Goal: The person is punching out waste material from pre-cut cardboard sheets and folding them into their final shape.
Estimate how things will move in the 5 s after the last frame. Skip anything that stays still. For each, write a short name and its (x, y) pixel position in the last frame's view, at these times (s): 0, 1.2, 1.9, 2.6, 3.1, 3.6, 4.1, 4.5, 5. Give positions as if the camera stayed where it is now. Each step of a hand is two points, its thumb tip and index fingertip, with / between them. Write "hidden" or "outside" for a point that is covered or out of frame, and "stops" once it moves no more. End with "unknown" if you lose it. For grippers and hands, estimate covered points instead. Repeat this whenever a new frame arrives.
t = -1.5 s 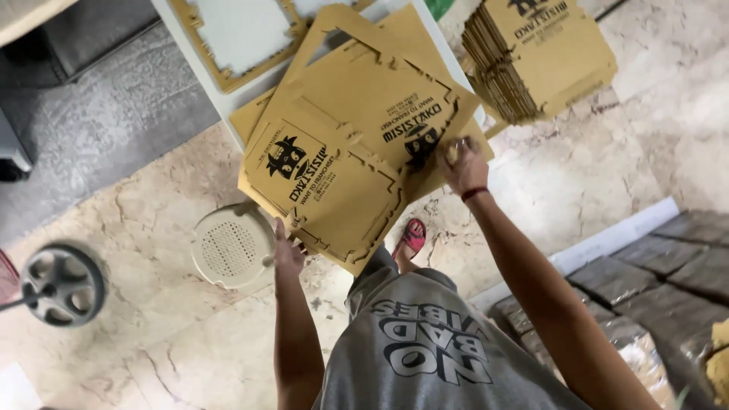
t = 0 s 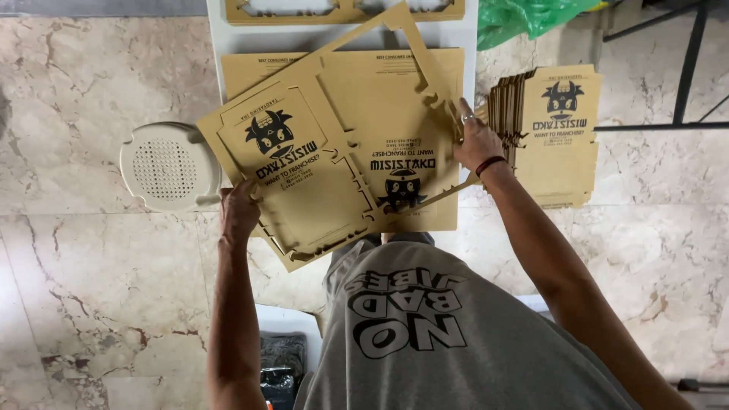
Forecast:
cardboard waste frame: (347, 142) (347, 143) (357, 148) outside outside outside outside stops
printed cardboard box blanks: (294, 171) (299, 167) (299, 163) (297, 170) (297, 170) (297, 170) (297, 170) (301, 167) (347, 187)
left hand: (259, 197)/(259, 179) (245, 196)/(247, 175) (248, 191)/(257, 172) outside outside outside outside (285, 224)/(261, 230) (328, 261)/(319, 237)
right hand: (454, 143)/(461, 104) (458, 102)/(441, 85) (471, 120)/(459, 106) outside outside outside outside (361, 219)/(362, 184) (396, 205)/(408, 188)

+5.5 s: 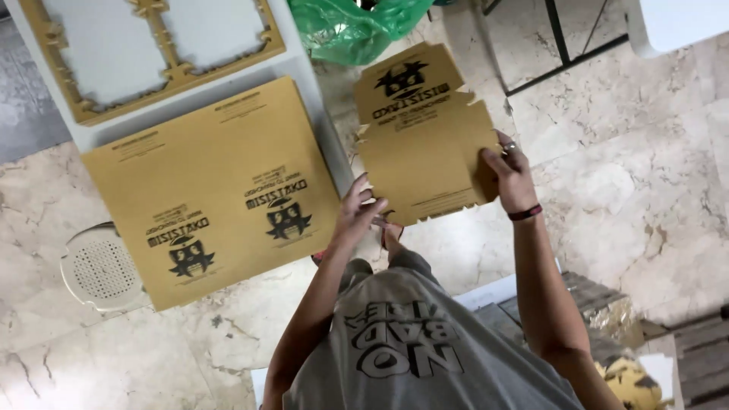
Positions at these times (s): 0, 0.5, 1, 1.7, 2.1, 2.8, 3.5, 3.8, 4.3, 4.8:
printed cardboard box blanks: (421, 137) (427, 123) (430, 113) (435, 118) stops
pre-cut printed cardboard sheet: (214, 191) (214, 191) (214, 191) (221, 192) (192, 200) (183, 197) (198, 192) (213, 190) (209, 192) (202, 195)
left hand: (383, 201)/(367, 175) (423, 156)/(394, 154) (418, 173)/(401, 152) (163, 279)/(145, 271) (189, 288)/(160, 265) (161, 300)/(136, 275) (152, 298)/(128, 277) (158, 295)/(141, 279) (163, 286)/(145, 272) (136, 289)/(127, 281)
right hand: (483, 149)/(487, 126) (463, 153)/(482, 142) (478, 148)/(498, 134) (344, 214)/(355, 211) (313, 216)/(341, 221) (344, 211)/(348, 214) (323, 205)/(343, 199) (332, 203)/(350, 199) (321, 207)/(339, 202) (310, 211)/(332, 209)

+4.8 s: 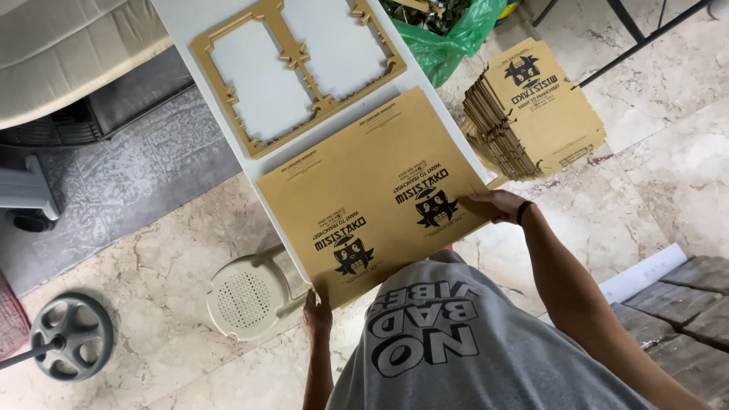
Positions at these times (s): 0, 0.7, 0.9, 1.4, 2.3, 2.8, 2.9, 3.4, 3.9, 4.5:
pre-cut printed cardboard sheet: (374, 194) (381, 208) (388, 221) (393, 211) (386, 216) (389, 208) (387, 208) (395, 203) (387, 205) (387, 209)
left hand: (325, 287)/(309, 285) (326, 312)/(309, 297) (340, 330)/(320, 314) (439, 245)/(422, 208) (459, 243)/(465, 206) (464, 230)/(473, 200) (464, 236)/(473, 199) (460, 221)/(474, 201) (472, 221)/(452, 169) (455, 174)/(424, 147)
right hand: (471, 193)/(479, 195) (475, 225)/(475, 227) (482, 231)/(485, 235) (475, 256)/(484, 260) (487, 245)/(482, 252) (483, 244)/(488, 258) (484, 245)/(487, 258) (482, 240)/(482, 248) (482, 232)/(493, 244) (473, 178)/(470, 199)

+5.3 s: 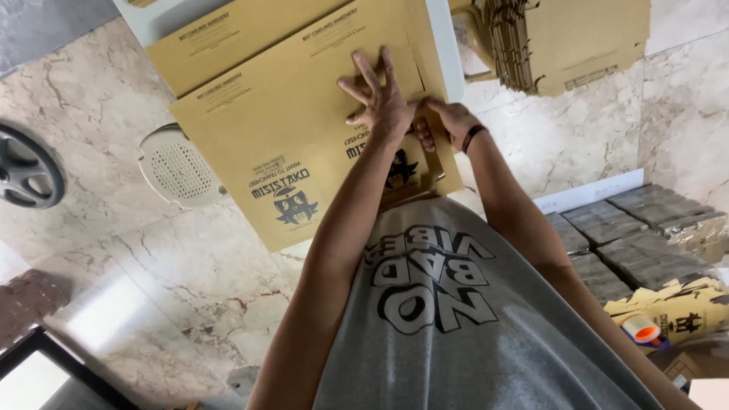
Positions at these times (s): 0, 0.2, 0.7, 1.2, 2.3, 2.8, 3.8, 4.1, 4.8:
pre-cut printed cardboard sheet: (313, 120) (311, 124) (308, 120) (310, 127) (309, 159) (312, 162) (313, 179) (295, 167) (305, 126)
left hand: (417, 105)/(381, 48) (415, 105)/(382, 50) (400, 108)/(381, 50) (415, 107)/(381, 53) (334, 220)/(309, 167) (324, 217)/(315, 170) (298, 217)/(263, 178) (241, 225)/(248, 219) (252, 207)/(266, 213)
right hand: (425, 99)/(420, 122) (426, 97)/(424, 124) (422, 81)/(420, 115) (437, 114)/(441, 119) (321, 224)/(333, 228) (307, 233)/(302, 242) (284, 247)/(281, 261) (264, 254)/(272, 263) (272, 205)/(293, 199)

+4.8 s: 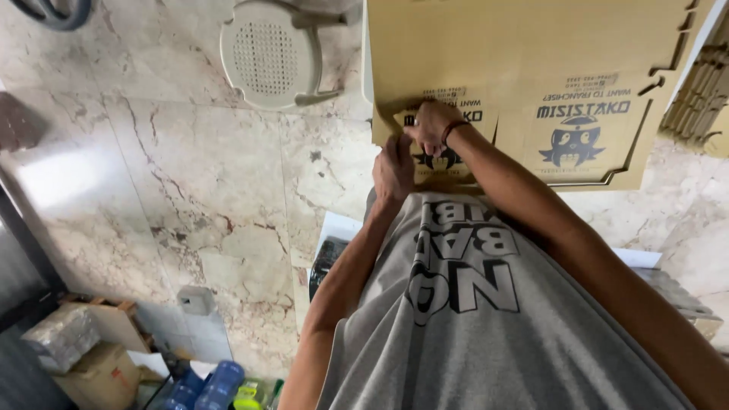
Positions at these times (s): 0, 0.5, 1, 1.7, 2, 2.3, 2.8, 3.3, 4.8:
pre-cut printed cardboard sheet: (518, 74) (516, 76) (489, 75) (489, 81) (492, 78) (491, 88) (491, 99) (496, 100) (537, 89)
left hand: (409, 135)/(408, 148) (383, 111)/(397, 126) (377, 104)/(397, 114) (368, 72)/(379, 98) (365, 73)/(381, 96) (386, 72)/(395, 75) (374, 160)/(388, 164) (353, 145)/(346, 135) (440, 89)/(512, 43)
right hand: (410, 142)/(436, 146) (396, 97)/(420, 119) (381, 100)/(408, 124) (391, 96)/(399, 121) (383, 77)/(395, 99) (381, 57)/(385, 69) (470, 160)/(487, 192) (485, 145)/(500, 163) (548, 138)/(535, 158)

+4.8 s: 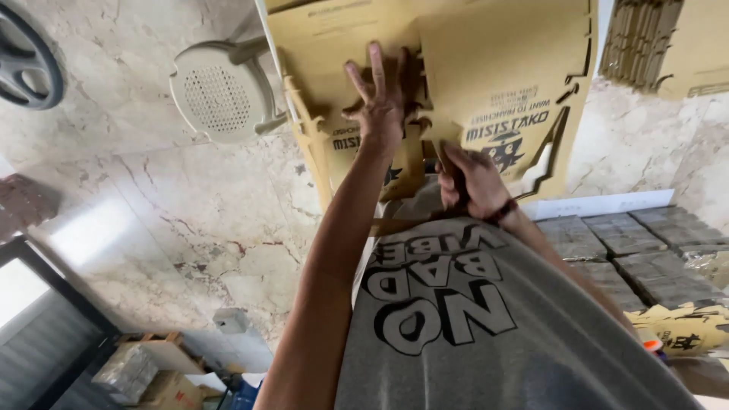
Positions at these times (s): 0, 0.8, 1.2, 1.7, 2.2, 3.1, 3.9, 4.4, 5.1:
pre-cut printed cardboard sheet: (433, 97) (428, 103) (426, 98) (422, 94) (427, 83) (435, 104) (426, 105) (427, 106) (438, 123)
left hand: (351, 112)/(404, 53) (442, 127)/(424, 138) (443, 124)/(444, 131) (451, 114)/(447, 132) (438, 115)/(448, 133) (441, 124)/(418, 127) (417, 210)/(423, 186) (397, 94)/(404, 62) (448, 73)/(442, 15)
right hand: (448, 148)/(441, 169) (456, 114)/(463, 137) (438, 109)/(465, 133) (436, 109)/(465, 120) (442, 104)/(461, 129) (444, 116)/(465, 139) (478, 195)/(466, 191) (460, 189)/(434, 172) (454, 184)/(456, 179)

